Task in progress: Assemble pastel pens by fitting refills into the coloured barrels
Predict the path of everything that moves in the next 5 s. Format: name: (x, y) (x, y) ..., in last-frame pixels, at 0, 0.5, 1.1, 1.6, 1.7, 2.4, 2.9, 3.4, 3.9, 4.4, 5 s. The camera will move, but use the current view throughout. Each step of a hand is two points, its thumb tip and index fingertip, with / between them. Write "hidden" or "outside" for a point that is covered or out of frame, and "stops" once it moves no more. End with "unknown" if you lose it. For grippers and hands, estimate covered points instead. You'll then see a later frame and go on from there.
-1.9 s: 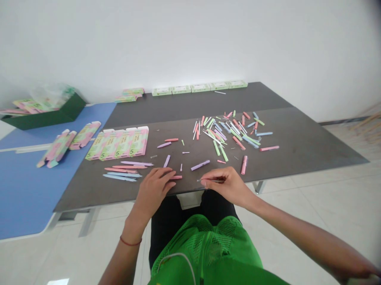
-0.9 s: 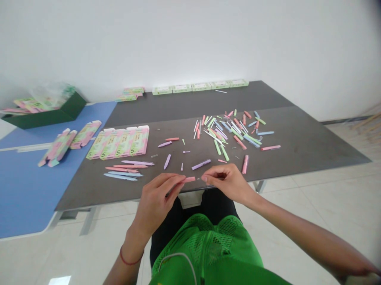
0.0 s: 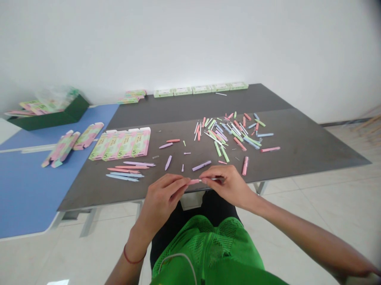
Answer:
pink pointed pen barrel: (192, 182) (189, 183) (185, 182) (182, 181) (183, 180) (201, 167) (189, 175) stops
small pink pen plunger: (222, 162) (222, 162) (222, 162) (222, 162) (222, 162) (222, 162) (224, 163) (226, 166) (232, 172) (230, 173) (229, 174)
left hand: (187, 187)/(192, 183) (192, 185)/(193, 182) (189, 183)/(191, 180) (185, 183)/(186, 179) (184, 182)/(186, 179) (204, 176)/(207, 170) (221, 161)/(220, 163) (223, 169)/(225, 170) (228, 175)/(231, 176) (227, 176)/(225, 175) (226, 177)/(227, 179)
right hand: (204, 180)/(198, 182) (202, 168)/(198, 169) (195, 177)/(191, 176) (191, 181)/(188, 182) (190, 182)/(186, 180) (253, 165)/(243, 165) (234, 169)/(230, 169) (237, 169)/(232, 172) (237, 173)/(233, 174) stops

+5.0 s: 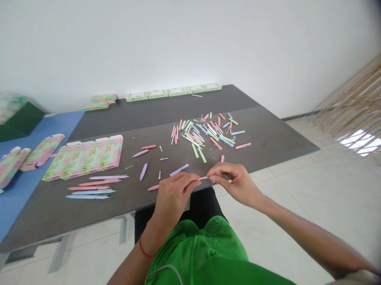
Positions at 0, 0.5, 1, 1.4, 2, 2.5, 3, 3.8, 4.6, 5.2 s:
pink upper pen barrel with clip: (222, 159) (222, 159) (223, 166) (219, 170) (216, 181) (219, 181) (216, 186) (210, 182) (201, 176) (199, 175)
left hand: (200, 181)/(201, 183) (203, 181)/(206, 181) (198, 181)/(201, 183) (205, 185)/(210, 182) (209, 190)/(212, 188) (216, 186)/(218, 183) (212, 190)/(215, 186) (209, 186)/(214, 186) (195, 174)/(193, 171) (193, 165)/(188, 160)
right hand: (209, 177)/(207, 179) (206, 180)/(205, 179) (222, 168)/(218, 170) (221, 172)/(213, 171) (217, 183)/(210, 180) (216, 184)/(214, 180) (215, 187)/(212, 183) (215, 170)/(204, 175) (209, 170)/(202, 180) (203, 176)/(195, 182)

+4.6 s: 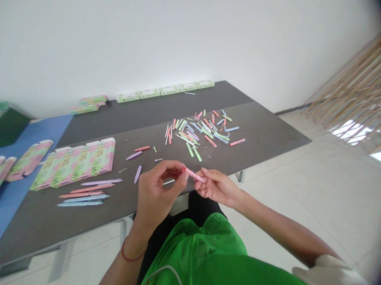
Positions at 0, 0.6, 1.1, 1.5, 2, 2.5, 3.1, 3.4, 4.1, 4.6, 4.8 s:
pink upper pen barrel with clip: (195, 176) (193, 175) (189, 177) (187, 176) (184, 173) (182, 172) (189, 186) (186, 189) (184, 188) (190, 166) (193, 165)
left hand: (188, 175)/(186, 172) (186, 165)/(181, 160) (186, 166)/(185, 166) (187, 161)/(184, 161) (185, 157)/(182, 159) (181, 155)/(179, 157) (189, 191)/(191, 185) (187, 192)/(189, 185) (185, 190)/(186, 186) (184, 181)/(185, 179) (188, 177)/(184, 170)
right hand: (202, 169)/(196, 180) (197, 176)/(189, 182) (193, 177)/(187, 180) (189, 176)/(183, 182) (187, 186)/(181, 182) (189, 184)/(181, 179) (190, 183)/(187, 176) (189, 184)/(186, 177) (190, 183)/(187, 176) (198, 164)/(200, 159) (198, 162)/(201, 154)

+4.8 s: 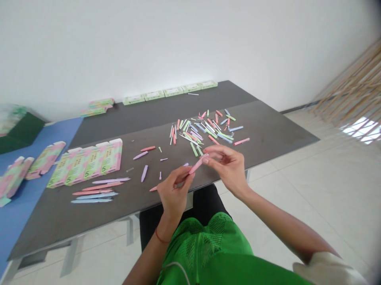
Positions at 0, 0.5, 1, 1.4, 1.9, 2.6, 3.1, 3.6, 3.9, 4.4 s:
pink upper pen barrel with clip: (198, 164) (203, 161) (206, 158) (210, 160) (205, 165) (206, 162) (202, 168) (201, 168) (201, 170) (196, 165)
left hand: (193, 176)/(189, 169) (197, 175)/(194, 169) (196, 174)/(195, 171) (191, 182)/(195, 179) (196, 178)/(200, 176) (202, 172)/(209, 163) (204, 173)/(205, 165) (202, 171)/(203, 166) (201, 173)/(204, 168) (191, 164)/(190, 157)
right hand: (203, 160)/(206, 152) (206, 154)/(209, 146) (212, 149)/(215, 142) (213, 152)/(213, 150) (208, 156)/(208, 155) (203, 159)/(204, 158) (200, 161)/(202, 161) (198, 162)/(202, 163) (199, 161)/(199, 161) (204, 159)/(195, 163)

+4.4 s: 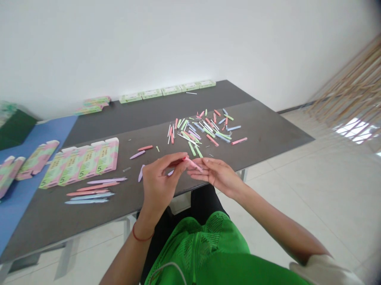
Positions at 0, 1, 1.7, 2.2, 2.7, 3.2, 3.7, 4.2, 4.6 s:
pink upper pen barrel with clip: (194, 165) (192, 169) (194, 174) (190, 179) (189, 178) (192, 160) (197, 157) (200, 155) (201, 155)
left hand: (189, 164)/(188, 157) (188, 158)/(185, 156) (194, 179)/(193, 170) (189, 183)/(190, 176) (189, 182)/(192, 175) (187, 172)/(184, 163) (193, 172)/(188, 164) (195, 172)/(192, 165) (197, 173)/(193, 165)
right hand: (202, 159)/(193, 163) (194, 171)/(186, 172) (191, 175)/(186, 174) (190, 176)/(184, 177) (190, 178)/(187, 165) (201, 157)/(202, 146) (204, 153)/(205, 141) (206, 149)/(206, 139) (206, 149)/(205, 139)

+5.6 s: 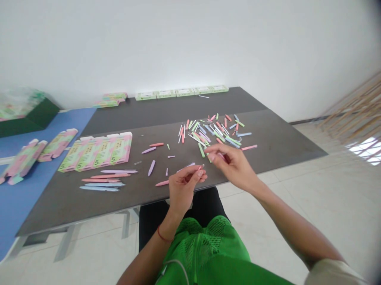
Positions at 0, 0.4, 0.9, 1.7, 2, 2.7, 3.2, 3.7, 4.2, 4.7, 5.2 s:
pink upper pen barrel with clip: (218, 156) (223, 159) (221, 160) (224, 161) (225, 161) (220, 165) (217, 172) (205, 171) (199, 166) (197, 172) (198, 172)
small pink pen plunger: (200, 168) (201, 168) (202, 168) (203, 170) (203, 170) (201, 173) (200, 176) hidden hidden hidden hidden
small metal spring: (203, 165) (204, 165) (205, 165) (207, 166) (207, 167) (205, 171) (204, 175) hidden hidden hidden hidden
left hand: (204, 171)/(203, 167) (205, 172)/(202, 166) (207, 173)/(204, 167) (206, 174)/(204, 167) (205, 175)/(205, 168) (204, 176)/(202, 166) (201, 181)/(204, 177) (205, 185)/(206, 182) (198, 175)/(205, 171) (197, 182)/(205, 178) (194, 181)/(203, 176)
right hand: (211, 155)/(206, 154) (208, 160)/(206, 164) (207, 162)/(205, 165) (211, 163)/(211, 168) (210, 164)/(209, 168) (203, 172)/(205, 172) (214, 160)/(214, 151) (204, 161)/(203, 155) (201, 166)/(199, 161) (196, 168)/(195, 165) (193, 170)/(194, 166)

